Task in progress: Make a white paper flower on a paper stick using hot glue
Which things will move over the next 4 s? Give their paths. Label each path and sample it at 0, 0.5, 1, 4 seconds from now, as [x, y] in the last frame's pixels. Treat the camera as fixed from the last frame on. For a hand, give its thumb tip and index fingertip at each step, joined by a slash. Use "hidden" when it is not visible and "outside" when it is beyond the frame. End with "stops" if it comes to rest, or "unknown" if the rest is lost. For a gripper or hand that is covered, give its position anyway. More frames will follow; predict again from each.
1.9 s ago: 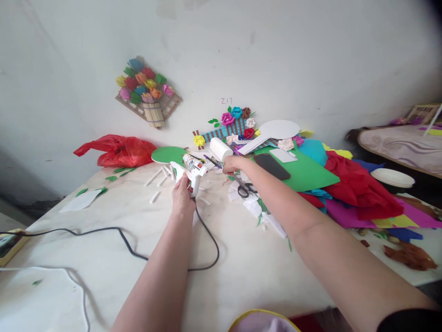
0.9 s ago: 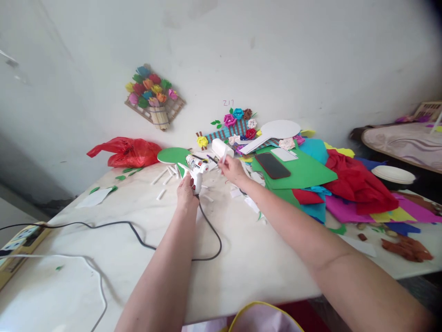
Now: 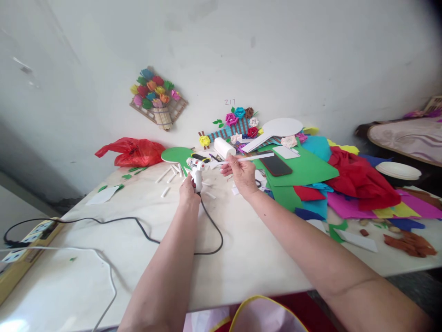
white hot glue gun: [197, 172] [197, 172] [192, 171] [213, 164]
long translucent glue stick: [247, 159] [246, 161] [241, 168] [252, 181]
right hand: [231, 155]/[225, 163] [227, 158]/[222, 164] [222, 165]/[220, 166] [208, 171]/[208, 172]

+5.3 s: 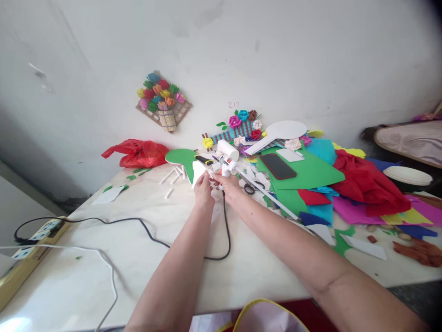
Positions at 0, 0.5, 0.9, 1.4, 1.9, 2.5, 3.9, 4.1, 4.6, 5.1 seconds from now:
long translucent glue stick: [266, 193] [267, 192] [267, 191] [269, 191] [270, 188] [274, 176] [276, 158] stops
white paper flower on paper stick: [198, 171] [198, 170] [196, 173] [207, 172] [210, 172] [200, 170] [198, 170] [198, 170] [198, 171] [194, 172]
left hand: [208, 171]/[211, 174] [205, 170]/[207, 179] [205, 173]/[207, 180] [205, 174]/[209, 180] [210, 175]/[211, 177] [202, 173]/[201, 176] [199, 174]/[201, 177] [199, 174]/[201, 177] [197, 174]/[199, 177] [195, 173]/[196, 176]
right hand: [212, 173]/[215, 175] [212, 176]/[216, 177] [212, 179]/[215, 179] [215, 179]/[219, 178] [214, 179]/[218, 179] [217, 177]/[220, 179] [222, 174]/[225, 184] [221, 174]/[225, 184] [221, 176]/[225, 186] [220, 178]/[226, 187]

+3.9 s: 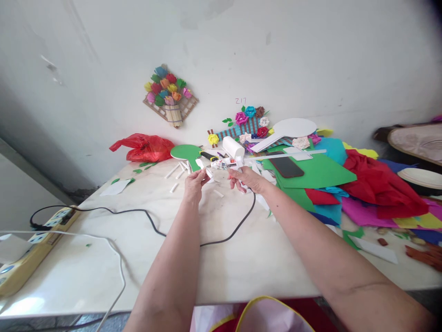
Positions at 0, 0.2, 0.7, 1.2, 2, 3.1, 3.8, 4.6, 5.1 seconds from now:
white hot glue gun: [229, 165] [230, 165] [229, 166] [228, 165] [229, 165] [229, 165] [233, 161] [227, 182] [224, 189]
long translucent glue stick: [285, 155] [285, 155] [284, 155] [284, 154] [284, 154] [285, 155] [290, 156] [225, 219] [225, 221]
left hand: [205, 170]/[207, 172] [205, 170]/[207, 172] [203, 169]/[205, 173] [201, 168]/[201, 171] [200, 168]/[201, 170] [200, 169]/[200, 170] [198, 168]/[198, 169] [199, 166]/[200, 167] [208, 166]/[208, 167]
right hand: [228, 170]/[231, 180] [228, 170]/[231, 180] [227, 172]/[231, 182] [226, 174]/[232, 184] [226, 175]/[235, 184] [226, 174]/[234, 181] [230, 169]/[234, 177] [231, 188]/[233, 181] [218, 172]/[217, 176]

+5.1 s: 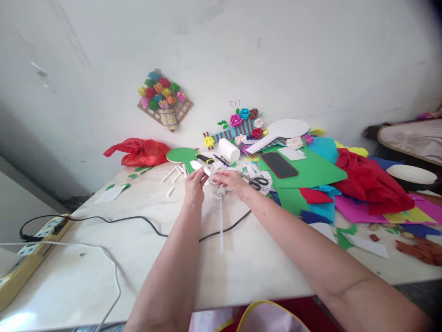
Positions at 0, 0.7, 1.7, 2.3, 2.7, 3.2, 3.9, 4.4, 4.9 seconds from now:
white paper flower on paper stick: [200, 168] [204, 169] [204, 171] [203, 171] [203, 170] [202, 171] [203, 171] [212, 170] [212, 168]
left hand: [203, 169]/[204, 170] [213, 169]/[213, 170] [211, 170]/[212, 172] [210, 172]/[212, 172] [209, 171]/[212, 170] [209, 171]/[212, 170] [211, 173]/[210, 175] [213, 176]/[214, 175] [217, 179]/[216, 177]
right hand: [213, 175]/[212, 178] [214, 173]/[216, 176] [215, 175]/[217, 177] [215, 176]/[215, 175] [216, 175]/[216, 174] [215, 175]/[215, 176] [222, 171]/[220, 174] [223, 169]/[216, 181] [218, 174]/[219, 181]

